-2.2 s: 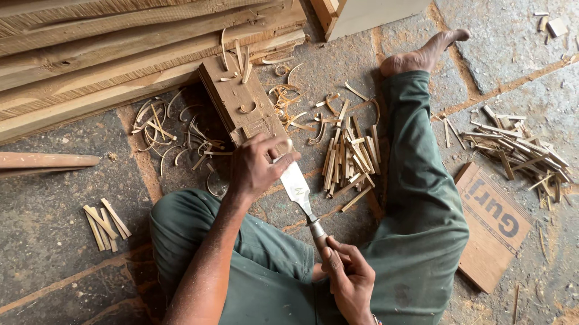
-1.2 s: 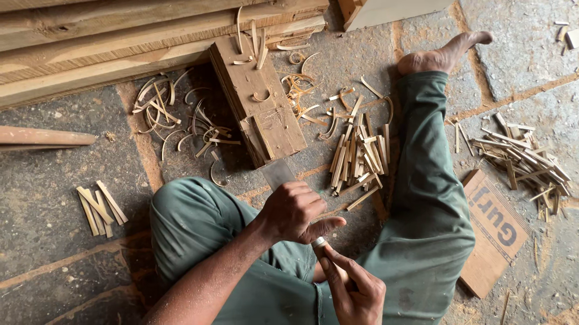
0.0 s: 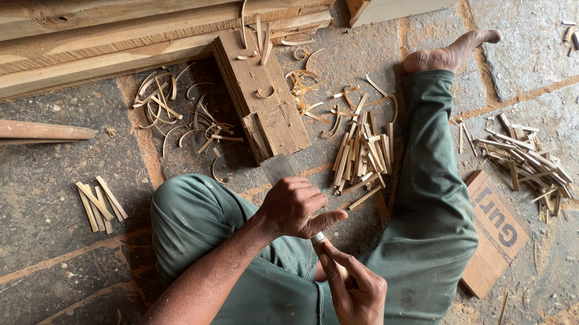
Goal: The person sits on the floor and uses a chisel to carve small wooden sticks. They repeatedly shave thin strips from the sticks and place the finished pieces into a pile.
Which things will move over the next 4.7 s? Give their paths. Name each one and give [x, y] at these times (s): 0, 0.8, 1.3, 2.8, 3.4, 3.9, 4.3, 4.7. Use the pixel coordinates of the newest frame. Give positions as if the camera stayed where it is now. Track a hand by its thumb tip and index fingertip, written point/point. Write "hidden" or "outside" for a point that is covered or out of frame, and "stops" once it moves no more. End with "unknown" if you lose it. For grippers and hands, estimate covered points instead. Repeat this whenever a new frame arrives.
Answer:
wide chisel with wooden handle: [306, 217] [305, 217] [302, 174] [301, 189] [324, 182] [339, 220] [319, 214] [313, 205]
left hand: [344, 220]/[308, 213] [336, 213]/[330, 170] [323, 174]/[318, 145] [328, 168]/[329, 145] [338, 178]/[334, 151] [362, 222]/[333, 209] [341, 201]/[323, 196] [336, 185]/[342, 150]
right hand: [326, 260]/[329, 244] [315, 245]/[317, 243] [319, 206]/[321, 193] [311, 220]/[315, 213] [336, 216]/[339, 200] [353, 259]/[356, 244] [336, 250]/[339, 233] [326, 238]/[327, 234]

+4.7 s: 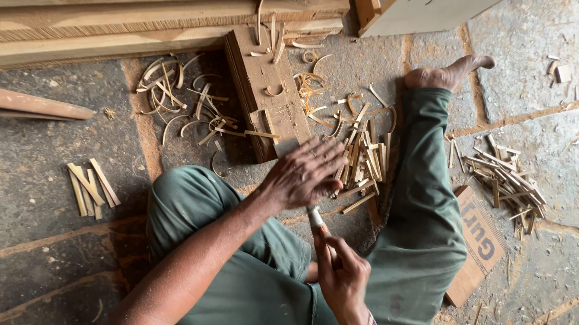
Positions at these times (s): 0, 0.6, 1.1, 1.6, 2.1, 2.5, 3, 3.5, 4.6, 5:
wide chisel with wooden handle: [310, 206] [288, 183] [303, 186] [299, 182] [279, 168] [322, 167] [316, 172] [316, 173] [319, 195] [304, 215]
small flat wooden stick: [271, 125] hidden hidden [163, 70] [134, 122] [240, 109] [264, 119] [270, 123] [270, 128] [270, 128]
left hand: [335, 189]/[342, 155] [319, 157]/[318, 124] [185, 76]/[187, 73] [170, 85]/[168, 87] [147, 120]/[89, 94] [242, 121]/[247, 108] [254, 125]/[268, 117] [278, 141]/[272, 117] [328, 199]/[323, 177] [339, 217]/[328, 182]
right hand: [321, 240]/[323, 236] [298, 211]/[300, 207] [317, 223]/[323, 213] [305, 221]/[316, 206] [289, 199]/[293, 184] [320, 198]/[330, 186] [317, 202]/[325, 190] [315, 205]/[323, 194] [321, 232]/[330, 215] [313, 248]/[315, 234]

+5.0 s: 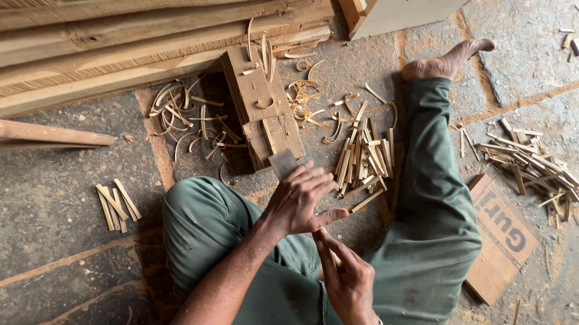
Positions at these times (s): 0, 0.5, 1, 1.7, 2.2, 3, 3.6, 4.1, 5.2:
wide chisel with wooden handle: [309, 217] [299, 186] [294, 175] [317, 185] [311, 214] [323, 206] [307, 217] [296, 178] [325, 204]
small flat wooden stick: [269, 136] [264, 125] [259, 115] [272, 136] [272, 136] [272, 136] [272, 136] hidden [261, 129]
left hand: [344, 216]/[332, 183] [317, 169]/[323, 139] [271, 115]/[257, 110] [328, 178]/[323, 161] [340, 212]/[342, 174] [341, 210]/[336, 181] [333, 199]/[333, 172] [319, 150]/[321, 130] [264, 137]/[260, 139]
right hand: [321, 249]/[322, 234] [307, 211]/[306, 205] [304, 202]/[305, 194] [329, 219]/[331, 204] [319, 242]/[321, 235] [337, 237]/[340, 221] [320, 249]/[319, 243] [308, 200]/[309, 192] [336, 239]/[339, 227]

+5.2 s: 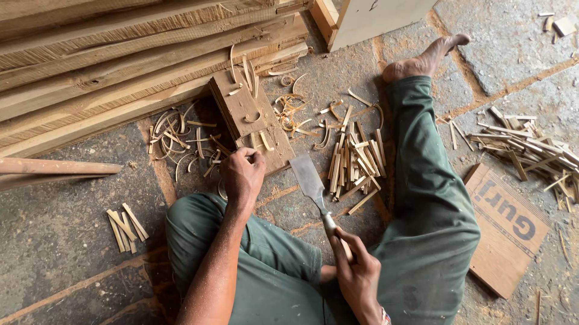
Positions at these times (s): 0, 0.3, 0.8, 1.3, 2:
wide chisel with wooden handle: [322, 209] [325, 206] [304, 203] [316, 178] [311, 180]
small flat wooden stick: [253, 144] [257, 139] [215, 147] [212, 137] [224, 141]
left hand: [258, 151]/[254, 153] [257, 148]/[258, 150] [225, 150]/[220, 145] [217, 144]/[210, 141] [230, 147]/[224, 140]
right hand: [336, 243]/[338, 231] [336, 240]/[342, 227] [316, 238]/[323, 220] [320, 208]/[326, 197] [320, 213]/[328, 201]

